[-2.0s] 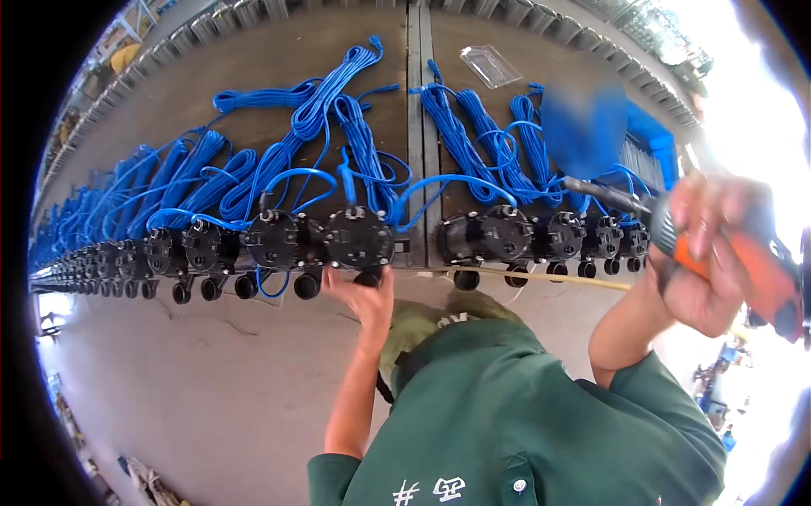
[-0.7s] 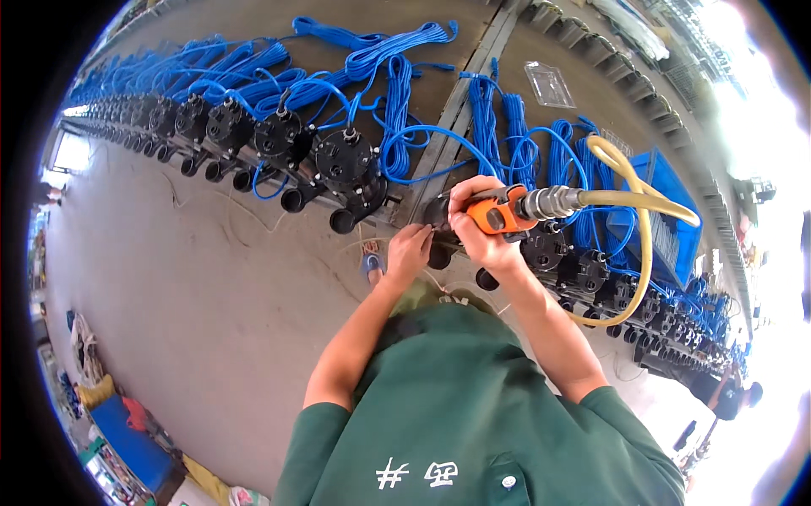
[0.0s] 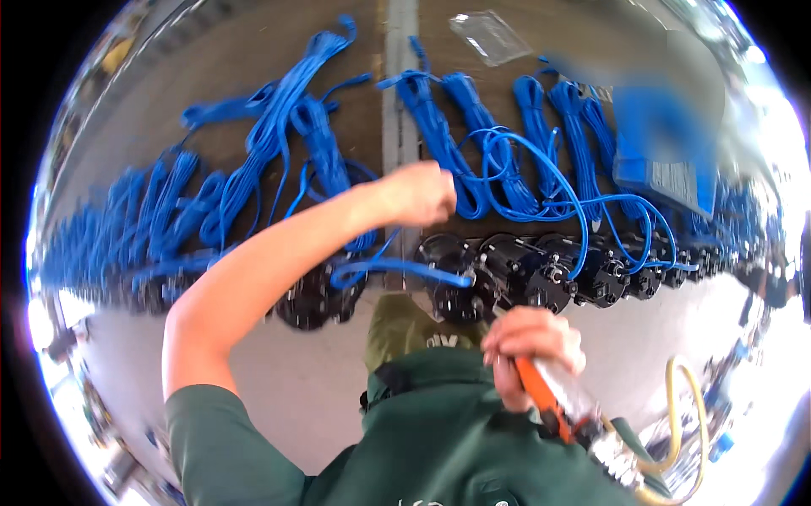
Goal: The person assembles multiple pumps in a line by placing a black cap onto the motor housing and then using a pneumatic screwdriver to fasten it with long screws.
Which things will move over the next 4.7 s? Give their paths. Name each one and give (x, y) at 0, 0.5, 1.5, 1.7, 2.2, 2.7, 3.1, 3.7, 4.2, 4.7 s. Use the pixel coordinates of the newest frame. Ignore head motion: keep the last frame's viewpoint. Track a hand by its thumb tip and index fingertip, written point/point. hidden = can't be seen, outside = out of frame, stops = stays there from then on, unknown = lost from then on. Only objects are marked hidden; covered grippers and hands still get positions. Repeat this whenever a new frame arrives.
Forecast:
orange pneumatic screwdriver: (547, 390) (608, 376) (579, 302) (577, 297) (577, 299) (563, 298) (533, 392) (480, 315) (650, 470) (597, 365)
left hand: (440, 214)/(439, 210) (461, 248)/(465, 252) (420, 248)/(438, 244) (459, 250)/(472, 251) (462, 266)/(468, 255) (418, 250)/(431, 246) (425, 255)/(423, 249) (421, 253)/(420, 247) (274, 257)/(279, 257) (467, 273)/(480, 270)
right hand: (497, 350)/(505, 342) (552, 346)/(588, 333) (535, 271)/(561, 255) (537, 271)/(563, 253) (537, 274)/(563, 253) (519, 271)/(547, 246) (477, 346)/(508, 330) (436, 282)/(442, 262) (640, 454)/(684, 445) (559, 353)/(570, 330)

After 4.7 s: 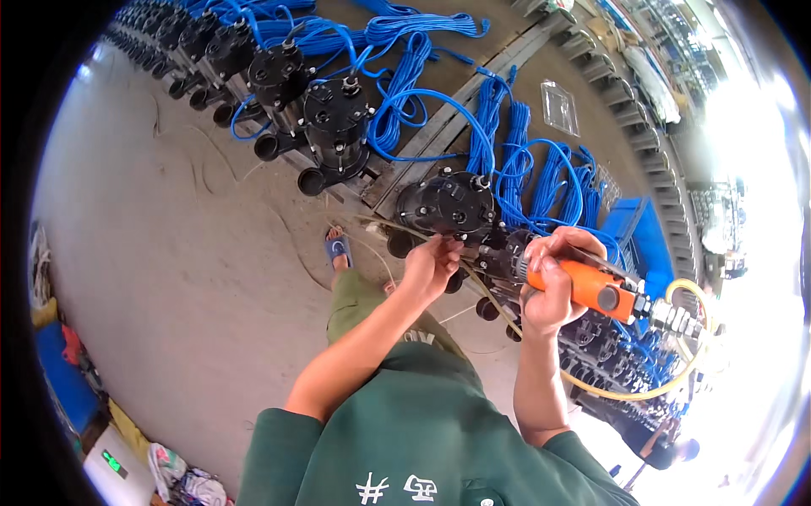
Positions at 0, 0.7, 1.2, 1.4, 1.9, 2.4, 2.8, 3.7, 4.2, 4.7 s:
orange pneumatic screwdriver: (585, 286) (562, 258) (545, 260) (542, 253) (541, 241) (495, 192) (535, 161) (497, 196) (517, 134) (592, 203)
left hand: (437, 237)/(449, 240) (441, 239)/(452, 238) (438, 238)/(451, 239) (441, 240)/(446, 246) (431, 255)/(402, 217) (448, 239)/(416, 187) (451, 237)/(432, 171) (448, 242)/(434, 178) (449, 242)/(435, 178) (433, 231)/(430, 185)
right hand: (551, 265)/(575, 235) (525, 240)/(544, 213) (502, 243)/(519, 223) (498, 237)/(512, 215) (499, 228)/(512, 201) (452, 189)/(457, 159) (481, 147)/(498, 118) (449, 189)/(454, 161) (470, 130)/(478, 106) (557, 181)/(578, 167)

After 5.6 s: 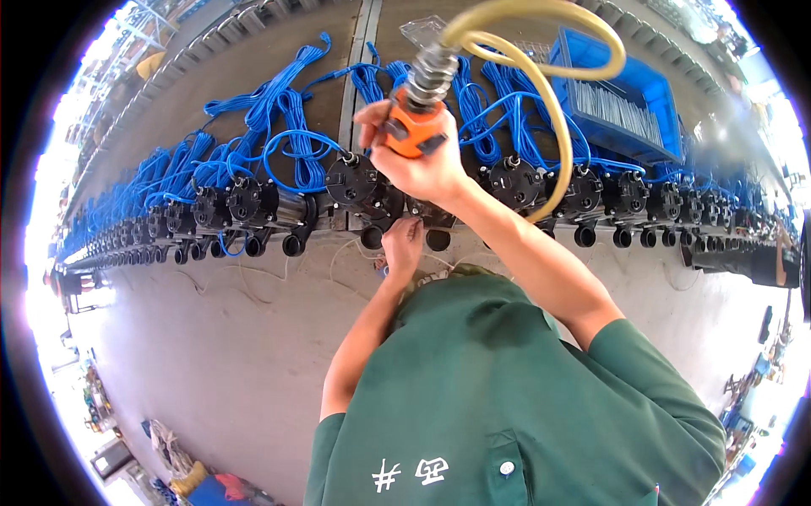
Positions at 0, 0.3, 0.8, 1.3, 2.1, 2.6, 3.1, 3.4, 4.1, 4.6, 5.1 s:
orange pneumatic screwdriver: (416, 124) (437, 159) (399, 184) (575, 178) (516, 114) (516, 139) (500, 134) (502, 132) (452, 111) (437, 138) (433, 140)
left hand: (421, 222)/(418, 219) (417, 223)/(415, 218) (417, 224)/(415, 219) (384, 122)/(383, 119) (444, 185)/(450, 185) (451, 190)/(454, 188) (451, 191)/(455, 193) (445, 190)/(450, 187) (419, 197)/(422, 196) (417, 198)/(420, 195) (369, 99)/(365, 108)
right hand: (381, 145)/(368, 125) (404, 185)/(392, 168) (387, 202)/(369, 187) (504, 164)/(513, 147) (473, 119)/(498, 108) (479, 140)/(497, 117) (472, 134)/(487, 114) (471, 130)/(484, 115) (425, 124)/(451, 103) (406, 145)/(411, 128) (402, 143)/(393, 125)

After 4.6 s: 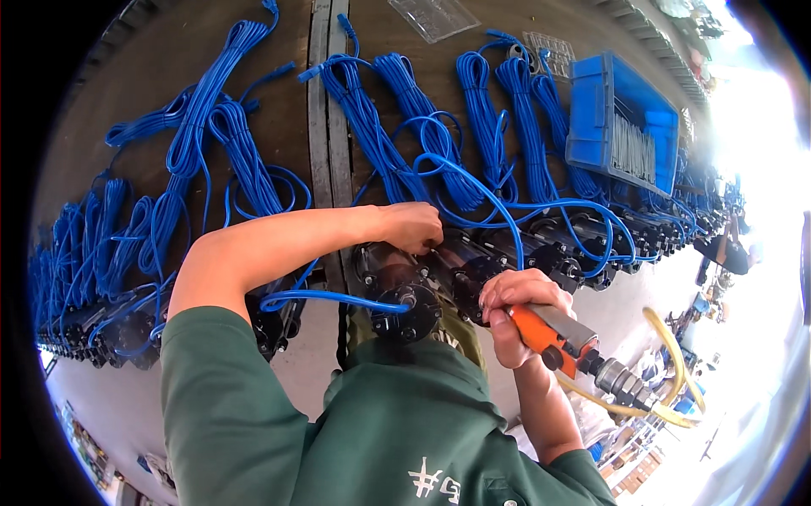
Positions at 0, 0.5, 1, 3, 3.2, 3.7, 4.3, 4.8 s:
orange pneumatic screwdriver: (549, 334) (532, 314) (542, 342) (580, 334) (577, 335) (611, 342) (616, 327) (596, 312)
left hand: (424, 251)/(425, 245) (407, 189)/(391, 191) (480, 317)/(473, 308) (461, 258)/(470, 256) (461, 257)/(469, 256) (482, 267)/(474, 263) stops
right hand: (493, 307)/(503, 289) (486, 302)/(483, 287) (494, 350)/(485, 344) (539, 331)/(546, 319) (535, 332)/(541, 320) (561, 349)/(567, 340) (580, 328)/(589, 318) (558, 317)/(567, 306)

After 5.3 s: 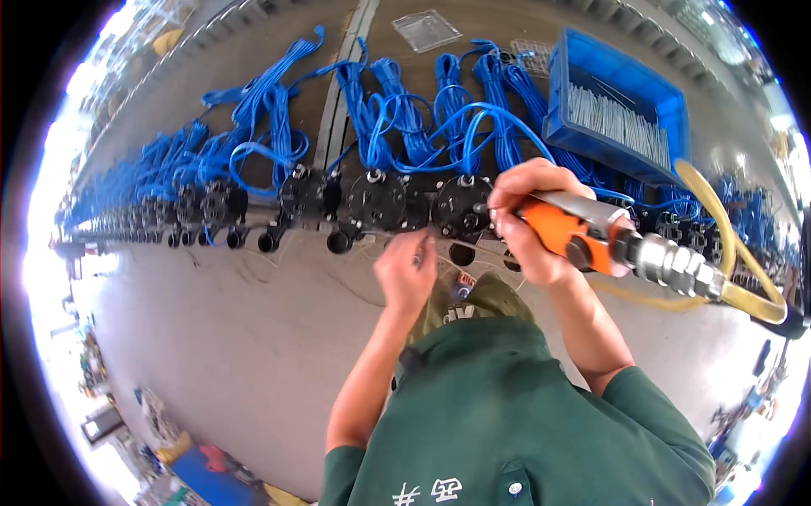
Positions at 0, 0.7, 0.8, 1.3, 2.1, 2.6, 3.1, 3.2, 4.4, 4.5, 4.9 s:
orange pneumatic screwdriver: (566, 231) (565, 230) (569, 217) (558, 175) (554, 177) (503, 158) (472, 181) (474, 181) (538, 219) (556, 222) (565, 204)
left hand: (428, 235)/(426, 229) (473, 194)/(474, 194) (472, 193)/(473, 193) (472, 200)/(472, 198) (438, 208)/(441, 202) (442, 210)/(440, 203) (443, 207)/(444, 204) (438, 192)/(438, 191) (488, 227)/(493, 220) stops
right hand: (505, 216)/(499, 190) (513, 208)/(533, 185) (516, 201)/(540, 175) (513, 160)/(535, 148) (514, 166)/(529, 148) (464, 163)/(482, 134) (443, 172)/(445, 151) (442, 170)/(442, 151) (500, 228)/(475, 183) (519, 227)/(497, 184) (529, 211)/(516, 166)

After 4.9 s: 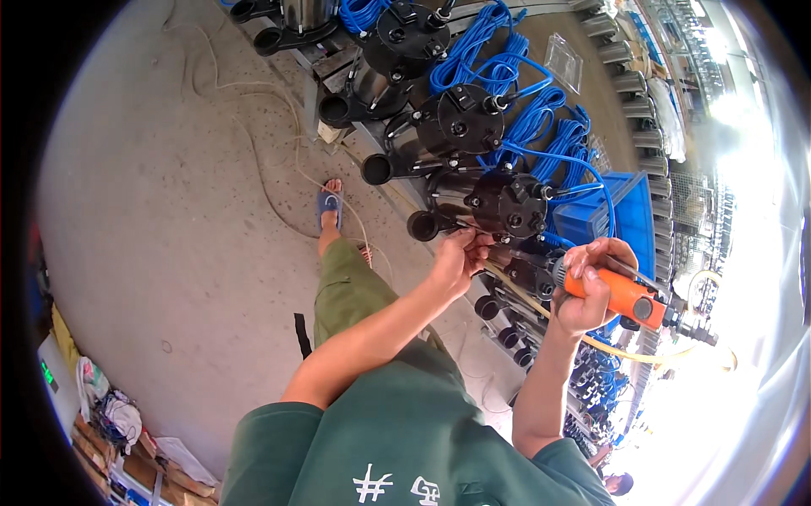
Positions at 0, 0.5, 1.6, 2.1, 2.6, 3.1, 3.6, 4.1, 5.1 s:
orange pneumatic screwdriver: (623, 295) (604, 277) (599, 335) (600, 344) (628, 378) (651, 336) (630, 314) (627, 318) (625, 290)
left hand: (471, 231)/(479, 233) (463, 230)/(473, 235) (458, 249)/(459, 245) (464, 253)/(462, 247) (545, 223)/(548, 227) (506, 247)/(503, 248) (508, 250)/(506, 251) (504, 246)/(504, 247) (488, 232)/(489, 223)
right hand: (589, 273)/(613, 237) (567, 254)/(584, 234) (577, 306)/(596, 292) (586, 320)/(606, 299) (615, 342)/(627, 340) (624, 305)/(640, 308) (607, 282)/(620, 281) (607, 284)/(619, 287) (600, 255)/(614, 249)

